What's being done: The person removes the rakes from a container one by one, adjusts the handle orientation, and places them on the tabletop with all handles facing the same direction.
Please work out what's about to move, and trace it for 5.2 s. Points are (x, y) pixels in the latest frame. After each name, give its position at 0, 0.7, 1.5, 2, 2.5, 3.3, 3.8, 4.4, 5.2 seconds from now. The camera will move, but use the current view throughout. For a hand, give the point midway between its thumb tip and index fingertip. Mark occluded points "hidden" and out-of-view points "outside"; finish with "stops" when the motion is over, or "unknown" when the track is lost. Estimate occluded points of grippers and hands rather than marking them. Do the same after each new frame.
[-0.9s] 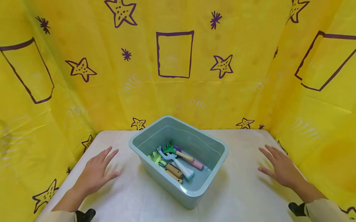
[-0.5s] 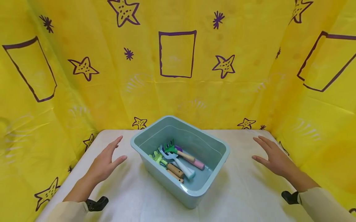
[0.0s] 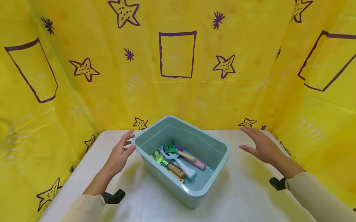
dark green rake with wooden handle: (180, 154) (180, 154) (180, 154) (180, 154) (180, 154) (180, 154) (178, 153) (174, 143) (183, 127)
right hand: (240, 139) (220, 128) (186, 127) (176, 135) (170, 142) (174, 155) (174, 157) (174, 149) (188, 135)

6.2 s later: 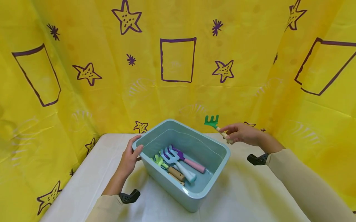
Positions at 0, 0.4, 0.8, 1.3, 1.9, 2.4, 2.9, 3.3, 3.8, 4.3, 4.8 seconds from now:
dark green rake with wooden handle: (218, 129) (227, 138) (230, 148) (230, 149) (231, 152) (230, 151) (228, 145) (227, 142) stops
right hand: (221, 136) (228, 145) (231, 154) (232, 156) (236, 162) (234, 161) (232, 154) (231, 151) (233, 150) (231, 138) (225, 119)

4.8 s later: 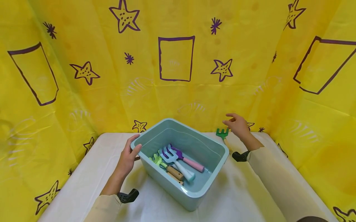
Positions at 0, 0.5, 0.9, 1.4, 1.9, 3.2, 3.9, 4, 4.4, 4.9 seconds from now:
light blue garden fork: (177, 163) (177, 163) (177, 163) (177, 163) (177, 163) (176, 165) (175, 164) (175, 164) (174, 162) (171, 153)
right hand: (224, 118) (212, 110) (193, 115) (174, 125) (168, 138) (171, 165) (170, 167) (170, 166) (172, 165) (171, 157)

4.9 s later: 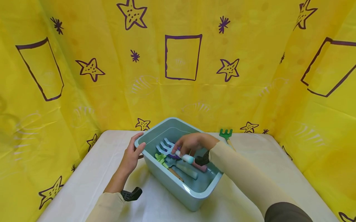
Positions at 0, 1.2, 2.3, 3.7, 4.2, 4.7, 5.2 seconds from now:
light blue garden fork: (175, 152) (208, 123) (239, 141) (251, 154) (251, 154) (251, 153) (249, 149)
right hand: (175, 156) (210, 125) (241, 146) (255, 159) (255, 164) (257, 167) (254, 161)

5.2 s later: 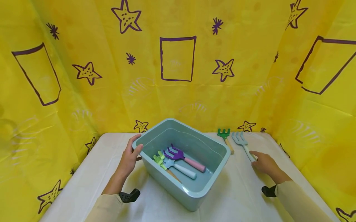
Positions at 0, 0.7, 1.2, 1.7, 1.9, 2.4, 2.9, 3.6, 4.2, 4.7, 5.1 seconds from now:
right hand: (252, 159) (250, 156) (248, 143) (237, 128) (232, 122) (212, 110) (187, 110) (168, 126) (166, 144) (168, 157) (171, 166)

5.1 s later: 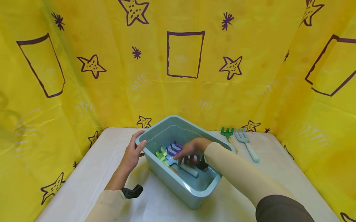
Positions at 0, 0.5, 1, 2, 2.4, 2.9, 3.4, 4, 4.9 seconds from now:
light blue garden fork: (180, 165) (180, 165) (180, 167) (178, 161) (178, 157) (177, 155) (179, 149) (187, 133) (221, 125)
right hand: (174, 163) (174, 167) (176, 170) (177, 165) (175, 163) (176, 161) (178, 152) (190, 134) (225, 128)

